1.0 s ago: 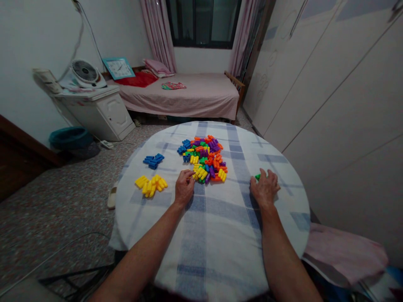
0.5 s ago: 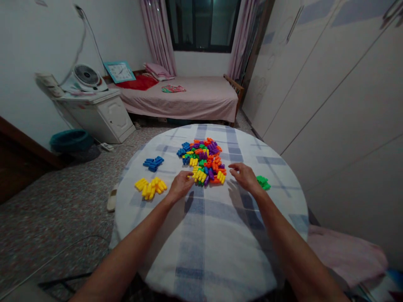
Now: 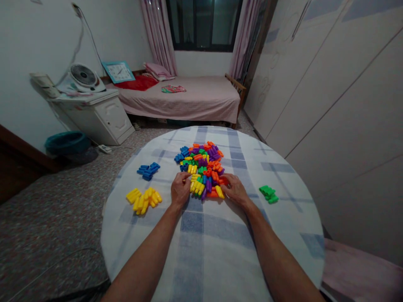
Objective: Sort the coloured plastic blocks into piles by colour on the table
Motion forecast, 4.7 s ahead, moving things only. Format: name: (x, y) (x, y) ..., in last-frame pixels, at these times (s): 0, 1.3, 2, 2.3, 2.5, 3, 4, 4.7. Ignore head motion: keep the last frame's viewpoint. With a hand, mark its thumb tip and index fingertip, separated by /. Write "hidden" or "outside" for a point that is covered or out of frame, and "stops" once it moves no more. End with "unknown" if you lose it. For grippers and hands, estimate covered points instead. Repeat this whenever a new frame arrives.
orange plastic block: (222, 180) (224, 179) (247, 161) (251, 166) stops
purple plastic block: (214, 183) (214, 183) (214, 183) (214, 183) (214, 183) (217, 180) hidden (266, 218)
right hand: (223, 185)/(219, 179) (222, 180)/(222, 175) (241, 165)/(240, 161) (230, 170)/(230, 166) (218, 180)/(222, 174) (220, 180)/(219, 175) (231, 185)/(230, 183) (260, 186)/(264, 177)

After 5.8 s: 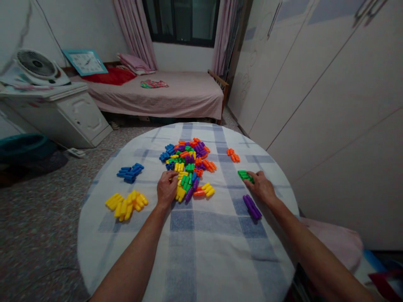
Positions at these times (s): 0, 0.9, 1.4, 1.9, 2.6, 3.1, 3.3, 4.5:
green plastic blocks: (246, 176) (249, 176) (250, 176) (247, 175) (244, 174) (238, 170) stops
orange plastic block: (233, 155) (233, 155) (233, 155) (233, 155) (233, 155) (233, 155) (228, 150) (225, 146)
purple plastic block: (252, 207) (252, 207) (252, 207) (252, 207) (252, 207) (252, 207) (252, 207) (246, 194)
orange plastic block: (210, 166) (209, 165) (216, 161) (221, 153) (222, 153) (222, 153) (222, 153) (219, 147)
right hand: (246, 180)/(248, 174) (213, 169)/(205, 159) (214, 162)/(213, 157) (223, 153)/(222, 147) (243, 179)/(246, 168) (230, 163)/(237, 154) (222, 156)/(229, 150) (240, 200)/(239, 187)

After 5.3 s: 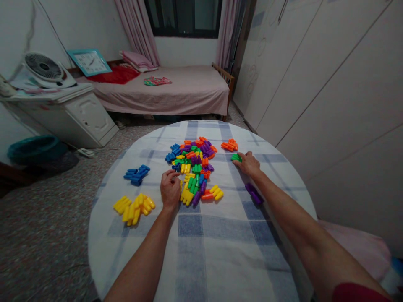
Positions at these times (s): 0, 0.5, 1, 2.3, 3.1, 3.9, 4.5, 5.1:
green plastic blocks: (237, 158) (238, 161) (238, 161) (238, 161) (238, 161) (238, 161) (239, 160) (248, 158)
orange plastic block: (233, 145) (233, 145) (233, 145) (233, 145) (233, 145) (228, 140) stops
purple plastic block: (209, 168) (208, 168) (247, 178) (252, 181) stops
purple plastic block: (205, 174) (205, 174) (205, 174) (211, 171) (255, 168) (255, 172) stops
right hand: (234, 162)/(238, 154) (209, 173)/(203, 165) (246, 181)/(243, 176) (212, 175)/(208, 170) (253, 171)/(249, 166) (224, 147)/(230, 141) (239, 165)/(231, 159) (225, 172)/(220, 167)

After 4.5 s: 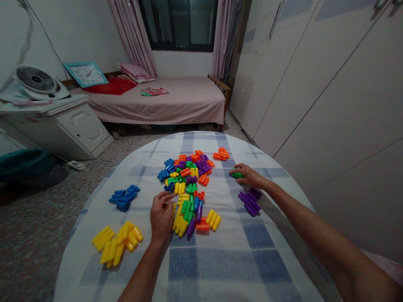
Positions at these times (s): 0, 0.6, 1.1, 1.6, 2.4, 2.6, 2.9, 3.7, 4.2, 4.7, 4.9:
green plastic blocks: (237, 175) (246, 173) stops
blue plastic block: (169, 164) (169, 164) (169, 164) (169, 164) (169, 164) (169, 164) (169, 162) (156, 164) (141, 164) (141, 168) (138, 171)
left hand: (170, 202)/(174, 198) (164, 203)/(170, 196) (171, 214)/(176, 202) (137, 202)/(124, 186) (154, 170)/(161, 162) (165, 165)/(170, 159) (167, 166)/(175, 160) (160, 165)/(161, 163) (142, 158)/(142, 164) (148, 169)/(150, 163) (162, 186)/(170, 176)
right hand: (238, 181)/(229, 174) (222, 194)/(216, 186) (222, 200)/(216, 194) (222, 201)/(216, 197) (220, 200)/(215, 199) stops

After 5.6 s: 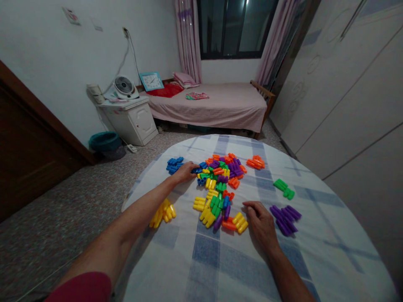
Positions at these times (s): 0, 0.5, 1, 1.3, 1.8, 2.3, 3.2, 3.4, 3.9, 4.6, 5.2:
blue plastic block: (196, 170) (188, 162) stops
yellow plastic blocks: (205, 214) (205, 214) (205, 214) (204, 214) (209, 219) (163, 192) (160, 198) stops
yellow plastic block: (211, 184) (211, 184) (211, 184) (211, 184) (211, 184) (211, 184) (211, 184) (211, 184) (211, 184) (211, 183) (156, 187)
yellow plastic block: (213, 195) (213, 195) (213, 195) (213, 195) (213, 195) (213, 195) (213, 195) (212, 195) (211, 195) (214, 191) (151, 201)
left hand: (195, 174)/(200, 168) (188, 166)/(191, 159) (198, 213)/(207, 203) (199, 210)/(199, 199) (212, 226)/(215, 209) (166, 195)/(167, 182) (211, 214)/(214, 212) (212, 212)/(216, 206) (209, 202)/(208, 200) (218, 196)/(217, 192) (157, 187)/(158, 185)

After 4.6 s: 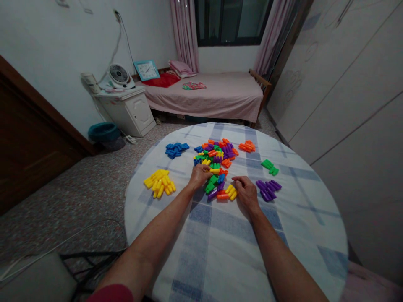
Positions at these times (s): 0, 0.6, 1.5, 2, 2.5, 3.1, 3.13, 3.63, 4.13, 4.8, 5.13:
yellow plastic block: (206, 164) (157, 168) stops
yellow plastic block: (209, 170) (153, 178) stops
orange plastic block: (235, 153) (235, 153) (235, 153) (235, 153) (235, 152) (240, 142) (240, 142) (245, 143) stops
orange plastic block: (225, 141) (225, 141) (225, 141) (225, 141) (225, 141) (225, 141) (225, 141) (226, 140) (241, 137) stops
left hand: (212, 174)/(211, 171) (158, 167)/(159, 166) (191, 161)/(192, 157) (192, 162)/(194, 158) stops
right hand: (238, 182)/(232, 180) (238, 182)/(232, 180) (238, 183)/(231, 181) (239, 165)/(236, 158) (235, 155)/(232, 149) (240, 145)/(240, 141) (240, 144)/(240, 141) (225, 141)/(225, 139) (239, 141)/(238, 142) (226, 158)/(225, 149) (229, 155)/(228, 149)

